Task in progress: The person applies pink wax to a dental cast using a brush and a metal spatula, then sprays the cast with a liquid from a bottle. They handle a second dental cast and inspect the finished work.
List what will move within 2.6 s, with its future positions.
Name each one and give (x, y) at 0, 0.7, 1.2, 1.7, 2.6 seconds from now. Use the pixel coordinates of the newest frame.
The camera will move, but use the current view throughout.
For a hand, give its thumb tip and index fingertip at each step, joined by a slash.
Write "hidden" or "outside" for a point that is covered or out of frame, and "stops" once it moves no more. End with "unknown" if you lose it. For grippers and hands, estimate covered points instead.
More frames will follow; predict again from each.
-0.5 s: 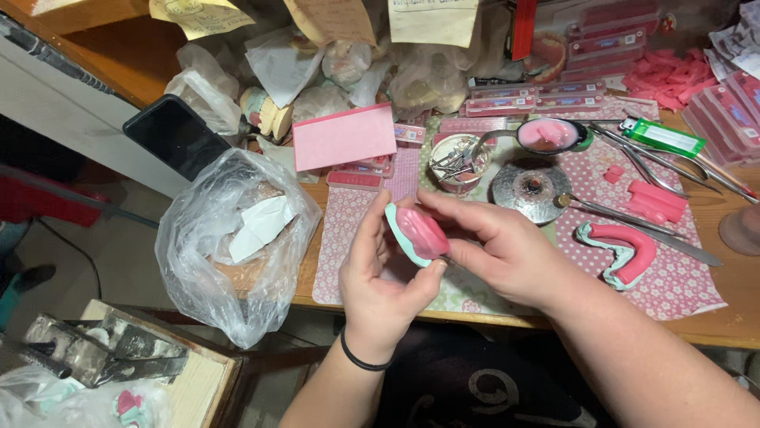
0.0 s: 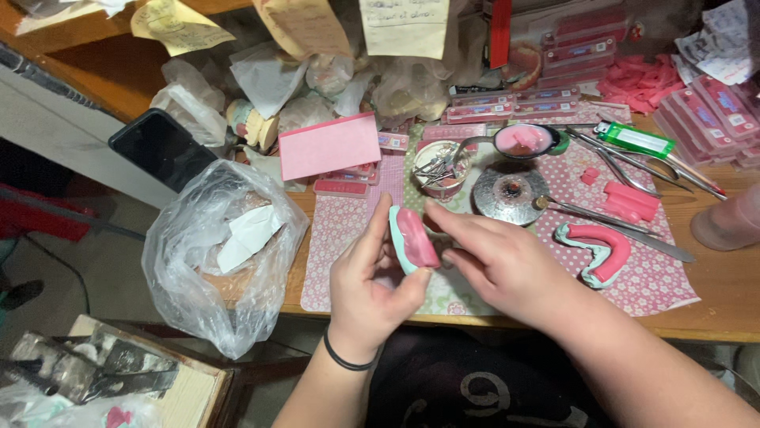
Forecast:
mint dental cast with pink wax rim and palate: (412, 240) (425, 238) (425, 236) (422, 234) (283, 271)
horseshoe-shaped mint dental cast with pink wax rim: (597, 252) (597, 252) (597, 252) (599, 251) (401, 266)
thin metal wax spatula: (601, 218) (610, 219) (639, 193) (651, 243) hidden
left hand: (423, 270)/(382, 203) (406, 231)/(424, 199) (406, 231)/(423, 200) (402, 228)/(420, 200) (245, 276)/(275, 235)
right hand: (447, 254)/(426, 207) (649, 236)/(658, 239) (636, 243)/(643, 232) (590, 310)/(632, 269) (394, 300)/(384, 236)

